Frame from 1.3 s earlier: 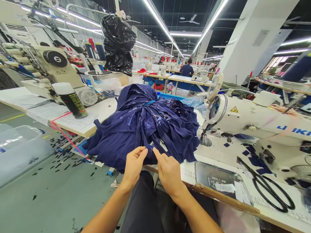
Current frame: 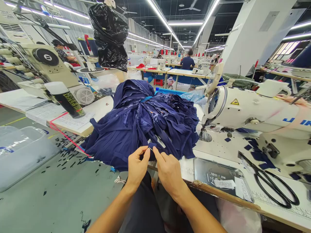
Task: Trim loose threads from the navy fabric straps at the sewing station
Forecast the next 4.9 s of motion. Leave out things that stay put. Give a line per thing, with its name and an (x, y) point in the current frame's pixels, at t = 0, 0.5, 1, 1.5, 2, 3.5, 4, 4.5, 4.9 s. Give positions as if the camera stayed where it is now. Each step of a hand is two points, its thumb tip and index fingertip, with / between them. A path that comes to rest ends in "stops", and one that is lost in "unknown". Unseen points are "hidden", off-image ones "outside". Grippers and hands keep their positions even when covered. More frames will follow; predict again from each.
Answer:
navy fabric garment strap: (151, 154) (152, 153) (154, 162) (128, 148) (144, 153) (144, 156) (149, 157) (148, 147) (153, 152)
thin metal thread pick with orange handle: (152, 149) (153, 149) (159, 154) hidden hidden (146, 154) (150, 154) (153, 155) (155, 155)
left hand: (150, 150)/(153, 150) (151, 149)/(153, 152) (153, 158)/(154, 165) (129, 146)/(130, 148) (144, 151)/(145, 151) (141, 150)/(145, 154) (149, 153)/(149, 161) (151, 156)/(147, 166) (152, 146)/(155, 150)
right hand: (160, 158)/(153, 148) (160, 157)/(154, 147) (160, 156)/(153, 154) (202, 168)/(194, 160) (151, 154)/(145, 159) (155, 165)/(147, 155) (152, 159)/(147, 152) (198, 173)/(190, 169) (163, 167)/(155, 156)

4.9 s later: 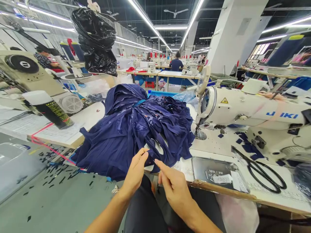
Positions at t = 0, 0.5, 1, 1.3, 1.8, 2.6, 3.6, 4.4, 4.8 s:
navy fabric garment strap: (151, 157) (150, 157) (149, 157) (148, 158) (148, 158) (148, 159) (143, 156) (147, 155) (149, 154)
thin metal thread pick with orange handle: (154, 161) (152, 154) (151, 155) (150, 156) (150, 156) (149, 156) hidden (151, 154) (152, 154)
left hand: (150, 151)/(153, 155) (148, 152)/(152, 152) (147, 153)/(151, 153) (146, 153)/(150, 154) (147, 153)/(149, 157) (146, 154)/(147, 160) (139, 151)/(140, 157) (146, 151)/(151, 151) (147, 151)/(151, 154)
right hand: (163, 172)/(153, 161) (161, 165)/(153, 155) (160, 165)/(152, 156) (159, 165)/(151, 156) (157, 167)/(149, 156) (157, 166)/(150, 157) (201, 174)/(190, 161) (158, 163)/(151, 153) (159, 162)/(152, 153)

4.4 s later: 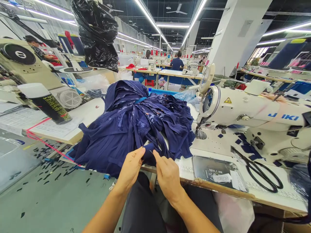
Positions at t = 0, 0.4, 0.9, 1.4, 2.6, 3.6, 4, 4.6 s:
left hand: (149, 148)/(154, 149) (150, 149)/(153, 151) (151, 150)/(153, 156) (149, 149)/(152, 154) (149, 149)/(152, 152) (147, 150)/(152, 153) (147, 151)/(149, 158) (146, 150)/(150, 152)

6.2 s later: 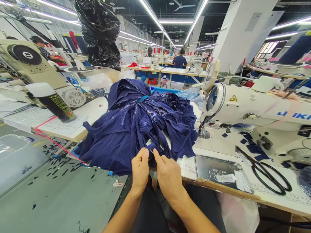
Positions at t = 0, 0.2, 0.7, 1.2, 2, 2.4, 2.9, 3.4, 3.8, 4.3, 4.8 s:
navy fabric garment strap: (151, 152) (150, 152) (151, 152) (149, 152) (149, 151) (148, 152) (154, 154) (143, 155) (146, 153) (148, 153) (152, 158)
thin metal thread pick with orange handle: (152, 152) (151, 151) (152, 152) (150, 151) (150, 151) (150, 151) (155, 150) (166, 148) (153, 150) (155, 149) (151, 152)
left hand: (147, 149)/(150, 156) (147, 148)/(150, 155) (147, 149)/(150, 157) (146, 148)/(148, 155) (145, 148)/(144, 159) (144, 149)/(142, 160) (154, 153)/(153, 164) (138, 150)/(142, 155) (141, 151)/(144, 158) (146, 152)/(147, 159) (152, 155)/(154, 161)
right hand: (161, 161)/(154, 150) (159, 160)/(153, 149) (162, 161)/(154, 150) (158, 159)/(153, 149) (157, 160)/(151, 150) (155, 161)/(151, 151) (156, 153)/(155, 156) (171, 151)/(165, 150) (152, 158)/(153, 153) (156, 154)/(153, 159) (155, 150)/(153, 157)

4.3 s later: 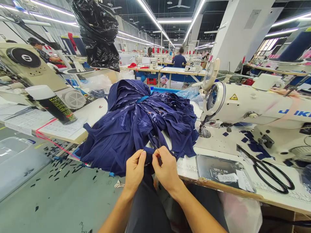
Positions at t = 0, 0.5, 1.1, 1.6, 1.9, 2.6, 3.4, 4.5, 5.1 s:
navy fabric garment strap: (149, 154) (153, 158) (152, 162) (152, 164) (149, 166) (151, 152) (157, 153) (158, 154) (158, 156)
thin metal thread pick with orange handle: (155, 150) (152, 153) (153, 160) (154, 161) (152, 161) (159, 149) (160, 148) hidden (159, 145)
left hand: (147, 153)/(148, 160) (153, 156)/(156, 162) (152, 155)/(154, 159) (153, 156)/(153, 163) (152, 159)/(151, 167) (148, 146)/(149, 149) (154, 148)/(155, 151) (158, 149)/(157, 153) (157, 150)/(158, 154)
right hand: (157, 155)/(154, 160) (156, 151)/(155, 157) (158, 154)/(153, 151) (159, 159)/(156, 162) (157, 162)/(157, 168) (165, 152)/(157, 149) (170, 154)/(161, 149) (165, 166)/(161, 166) (163, 151)/(162, 154)

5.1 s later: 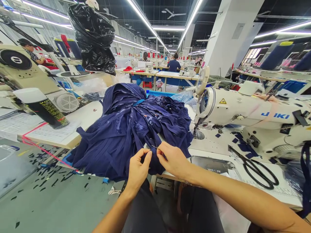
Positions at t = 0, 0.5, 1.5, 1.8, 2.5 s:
navy fabric garment strap: (154, 158) (149, 167) (148, 159) (149, 159) (153, 162)
left hand: (153, 153)/(154, 156) (153, 161)/(156, 166) (144, 155)/(147, 156) (146, 155)/(147, 156) (153, 165)/(156, 163)
right hand: (159, 154)/(158, 156) (157, 165)/(156, 169) (154, 155)/(153, 158) (151, 156)/(153, 155) (156, 162)/(159, 160)

